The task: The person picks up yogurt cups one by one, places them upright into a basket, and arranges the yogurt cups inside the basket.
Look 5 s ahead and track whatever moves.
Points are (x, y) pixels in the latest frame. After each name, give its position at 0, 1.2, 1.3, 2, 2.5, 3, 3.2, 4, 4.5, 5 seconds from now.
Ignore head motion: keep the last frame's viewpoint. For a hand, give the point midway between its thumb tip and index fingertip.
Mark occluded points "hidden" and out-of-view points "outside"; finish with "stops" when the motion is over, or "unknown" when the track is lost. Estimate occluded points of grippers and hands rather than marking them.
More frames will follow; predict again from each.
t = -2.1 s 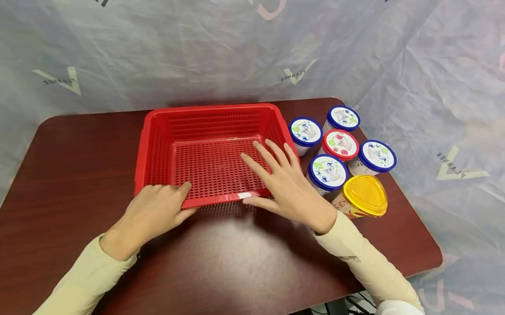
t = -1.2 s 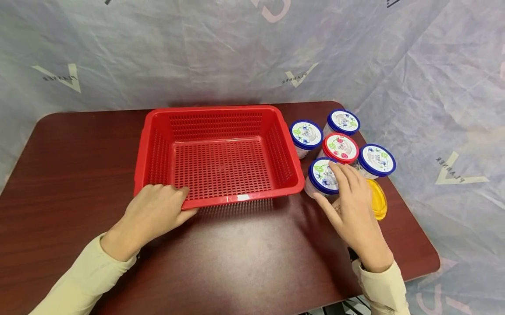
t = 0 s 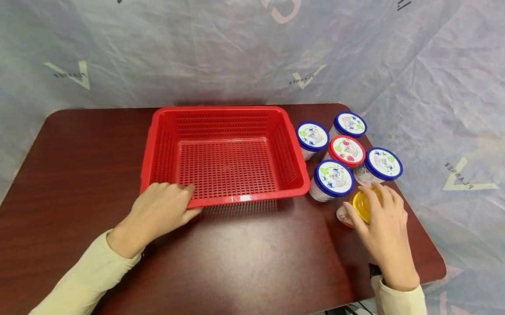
yogurt cup with yellow triangular lid: (361, 207) (385, 190) (382, 187) (354, 159) (319, 142) (292, 140) (287, 137) (274, 134) (269, 135) (265, 135)
right hand: (354, 199) (386, 182) (383, 179) (350, 158) (313, 143) (282, 144) (275, 142) (263, 140) (258, 142) (254, 144)

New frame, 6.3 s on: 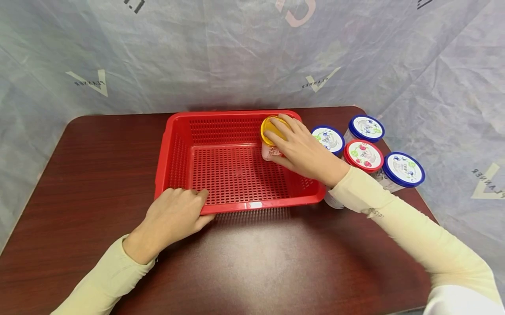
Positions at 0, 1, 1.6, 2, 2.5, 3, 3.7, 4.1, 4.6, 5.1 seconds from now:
blueberry yogurt cup with blue lid: (336, 196) (336, 196) (336, 196) (336, 196) (336, 196) (342, 187) (346, 184) (350, 176) (349, 165) (342, 159)
right hand: (267, 145) (300, 158) (316, 167) (330, 173) (330, 181) (329, 180) (334, 176) (338, 168) (339, 155) (331, 151)

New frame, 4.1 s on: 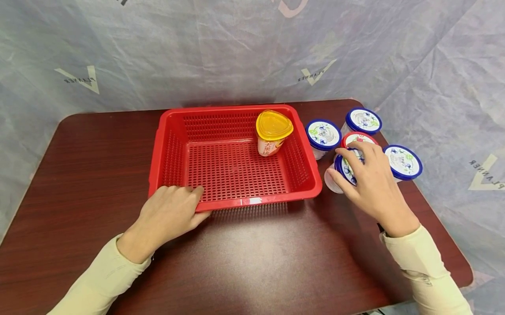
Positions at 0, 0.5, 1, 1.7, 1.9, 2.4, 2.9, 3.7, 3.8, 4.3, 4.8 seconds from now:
blueberry yogurt cup with blue lid: (346, 171) (345, 160) (339, 154) (335, 145) (333, 144) (323, 143) (302, 148) (286, 154) (284, 155) (277, 157) (277, 162)
right hand: (336, 162) (335, 150) (327, 146) (325, 136) (321, 134) (310, 136) (286, 144) (269, 153) (268, 154) (260, 157) (260, 162)

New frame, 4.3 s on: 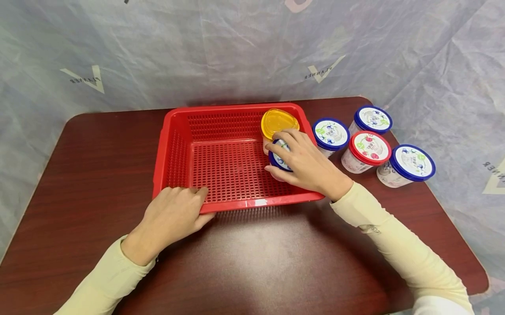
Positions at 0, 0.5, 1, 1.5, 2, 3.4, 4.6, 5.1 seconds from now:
right hand: (266, 158) (266, 163) (268, 164) (298, 163) (337, 158) (391, 159) (402, 153) (411, 155)

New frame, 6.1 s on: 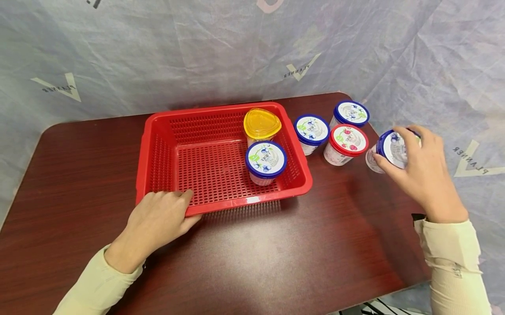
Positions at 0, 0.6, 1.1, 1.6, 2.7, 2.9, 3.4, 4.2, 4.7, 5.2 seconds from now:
blueberry yogurt cup with blue lid: (392, 151) (390, 143) (380, 137) (351, 132) (297, 132) (289, 131) (269, 129) (239, 124) (229, 122) (219, 120)
right hand: (389, 144) (380, 138) (368, 132) (342, 128) (282, 135) (274, 135) (254, 134) (224, 129) (214, 126) (205, 121)

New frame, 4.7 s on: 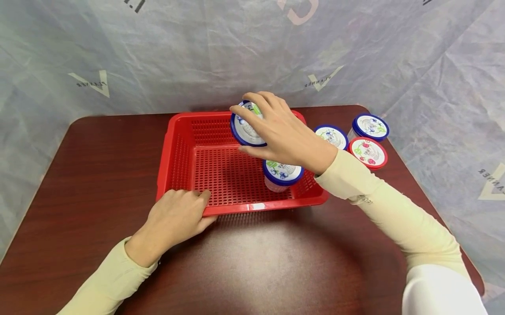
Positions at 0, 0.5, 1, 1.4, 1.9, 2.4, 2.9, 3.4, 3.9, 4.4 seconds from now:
blueberry yogurt cup with blue lid: (250, 126) (240, 124) (235, 132) (240, 139) (242, 142) stops
right hand: (235, 129) (226, 123) (222, 131) (228, 138) (233, 141) (249, 145) (266, 139) (287, 143) (315, 133) (338, 124)

